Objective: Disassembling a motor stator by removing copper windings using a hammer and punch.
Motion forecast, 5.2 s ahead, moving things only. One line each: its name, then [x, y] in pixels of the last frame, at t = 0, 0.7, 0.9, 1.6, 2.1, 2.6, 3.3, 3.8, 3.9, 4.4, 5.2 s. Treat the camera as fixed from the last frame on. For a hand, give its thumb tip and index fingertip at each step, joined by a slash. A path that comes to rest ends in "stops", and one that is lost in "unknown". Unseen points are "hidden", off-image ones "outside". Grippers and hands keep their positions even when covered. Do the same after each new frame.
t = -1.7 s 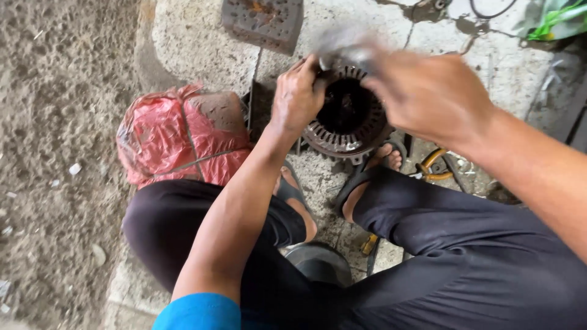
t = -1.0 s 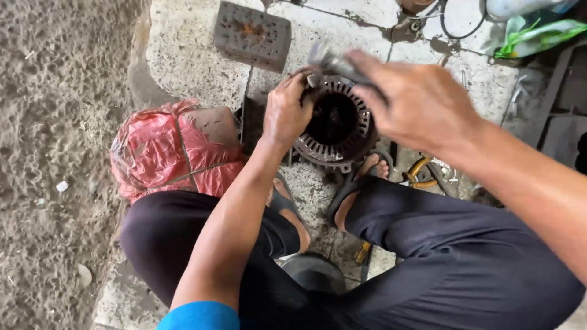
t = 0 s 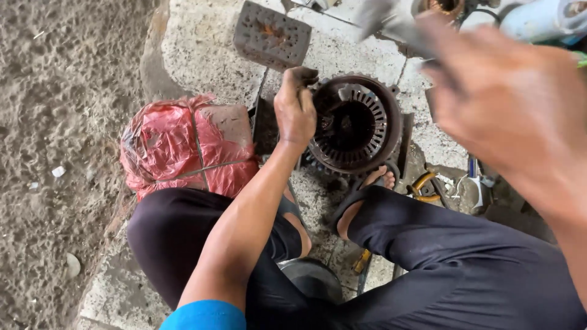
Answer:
steel hammer: [413, 39] [506, 55] [498, 53] [502, 61] [443, 58] [368, 81] [365, 61] [570, 151] [572, 158] hidden hidden
steel punch: [339, 97] [319, 78] [302, 28] [317, 78] [316, 83] [322, 91] [315, 89] [307, 77] [306, 81] [311, 83] [316, 77]
left hand: [304, 93]/[310, 73] [336, 76]/[329, 69] [329, 28]/[325, 23] [332, 76]/[326, 70] [330, 87]/[327, 79] [325, 93]/[324, 80] [321, 98]/[323, 91] [320, 77]/[322, 72] [318, 78]/[320, 74] [324, 84]/[325, 80] [326, 76]/[330, 73]
right hand: [443, 66]/[427, 19] [491, 73]/[515, 30] [488, 76]/[507, 35] [487, 73]/[495, 48] [421, 67]/[428, 35] [390, 94]/[384, 63] [387, 94]/[378, 39] outside/[567, 118] [576, 128]/[573, 129] [585, 90]/[549, 108] [531, 105]/[525, 99]

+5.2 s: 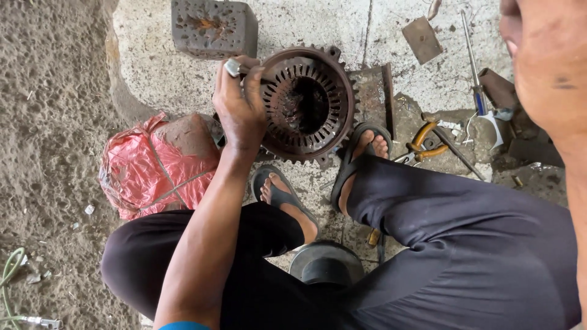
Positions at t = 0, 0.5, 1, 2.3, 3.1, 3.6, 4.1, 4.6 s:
steel hammer: hidden hidden [326, 47] [358, 28] [303, 71] [282, 87] [445, 54] [444, 42]
steel punch: [244, 72] [249, 71] [268, 71] [271, 71] [261, 75] [274, 75] [274, 83] [259, 78]
left hand: [253, 69]/[255, 65] [265, 67]/[264, 62] [273, 70]/[268, 60] [276, 83]/[267, 63] [271, 73]/[264, 68] [284, 107]/[254, 57] [285, 83]/[277, 80] [274, 73]/[269, 73]
right hand: [510, 23]/[499, 18] outside/[481, 23] [322, 56]/[303, 15] [333, 68]/[324, 52] [569, 70]/[571, 92] [322, 83]/[318, 75] [449, 85]/[437, 36] [454, 60]/[451, 24]

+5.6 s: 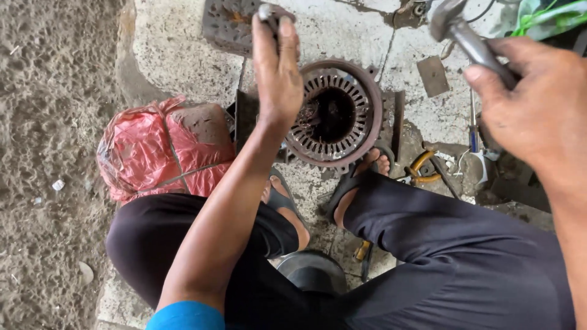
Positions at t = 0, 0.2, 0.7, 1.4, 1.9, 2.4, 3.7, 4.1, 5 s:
steel hammer: [477, 50] [474, 48] [473, 51] [434, 50] [397, 45] [353, 80] [361, 106] [348, 12] outside
steel punch: [271, 24] [278, 33] [285, 27] [318, 69] [322, 68] [318, 78] [330, 70] [332, 69] [331, 76]
left hand: [283, 25]/[281, 11] [288, 32]/[296, 26] [301, 29]/[289, 11] [330, 78]/[321, 59] [331, 79]/[324, 65] [330, 77]/[324, 61] [307, 99]/[310, 43] [316, 100]/[309, 55] [317, 98]/[307, 46]
right hand: [481, 74]/[487, 46] [481, 74]/[490, 41] [476, 77]/[478, 46] [434, 69]/[442, 30] [393, 69]/[385, 23] [370, 87]/[360, 54] [384, 100]/[394, 96] [355, 18]/[368, 8] outside

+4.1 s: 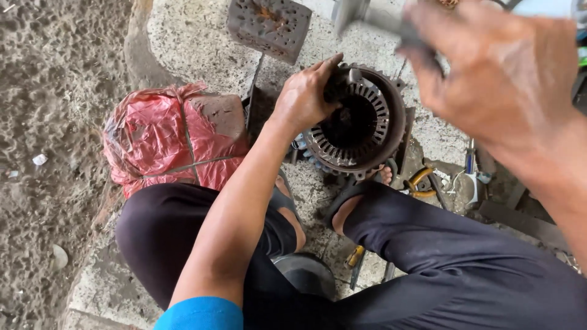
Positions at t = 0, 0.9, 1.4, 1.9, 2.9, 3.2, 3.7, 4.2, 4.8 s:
steel hammer: [394, 26] [502, 8] [385, 91] [519, 110] [508, 102] [504, 100] [502, 99] [496, 86] [484, 89]
steel punch: [352, 79] [350, 86] [350, 77] [334, 76] [333, 56] [332, 62] [332, 64] [347, 78] [341, 71]
left hand: [331, 107]/[332, 62] [332, 105]/[333, 52] [327, 111]/[335, 53] [345, 80]/[339, 70] [350, 66]/[343, 59] [345, 73]/[340, 63] [341, 75]/[338, 61] [349, 83]/[349, 75] [340, 82]/[344, 63]
right hand: [400, 32]/[415, 25] [466, 12]/[480, 3] [431, 100]/[433, 98] [530, 131]/[530, 105] [510, 123]/[519, 90] [509, 122]/[515, 90] [504, 121]/[506, 91] [481, 103]/[504, 72] [472, 104]/[498, 67]

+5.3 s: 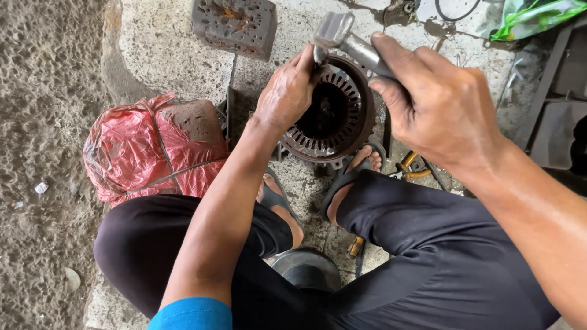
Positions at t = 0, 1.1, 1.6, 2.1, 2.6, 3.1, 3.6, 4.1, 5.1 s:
steel hammer: [367, 55] [486, 16] [444, 30] [436, 30] [432, 34] [448, 26] [377, 44] [491, 16] [475, 8]
steel punch: [319, 59] [298, 54] [311, 45] [316, 48] [317, 47] [333, 55] [327, 58] [325, 46] [285, 56]
left hand: [322, 68]/[317, 42] [313, 64]/[308, 54] [318, 65]/[308, 35] [323, 67]/[317, 46] [323, 68]/[320, 35] [327, 69]/[337, 34] [319, 73]/[332, 37] [320, 64]/[319, 46] [307, 65]/[298, 53]
right hand: [378, 74]/[380, 31] [467, 24]/outside [426, 44]/outside [424, 51]/[440, 6] [419, 52]/[437, 11] [424, 46]/[439, 1] [389, 66]/[389, 21] [465, 11]/[473, 19] [467, 18]/outside

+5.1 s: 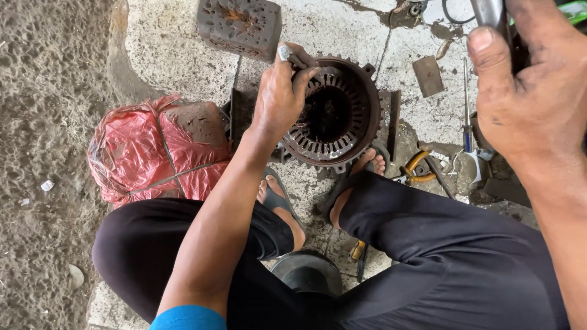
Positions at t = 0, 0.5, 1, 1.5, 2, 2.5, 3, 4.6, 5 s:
steel hammer: [492, 15] [460, 19] [312, 45] [323, 61] [342, 64] [439, 44] hidden [408, 14] [357, 61]
steel punch: [292, 59] [293, 60] [300, 66] [309, 74] [318, 70] [333, 69] [307, 47] [332, 52] [329, 67]
left hand: [314, 68]/[305, 56] [314, 70]/[306, 61] [315, 71]/[309, 57] [320, 73]/[315, 59] [318, 80]/[314, 52] [320, 69]/[318, 60] [326, 64]/[317, 54] [324, 73]/[323, 46] [323, 79]/[323, 60]
right hand: [483, 25]/outside [448, 39]/outside [347, 58]/[322, 17] [355, 58]/[332, 18] [373, 65]/[360, 23] [433, 59]/outside [543, 29]/[515, 52] [445, 76]/[445, 74] [395, 78]/[377, 31]

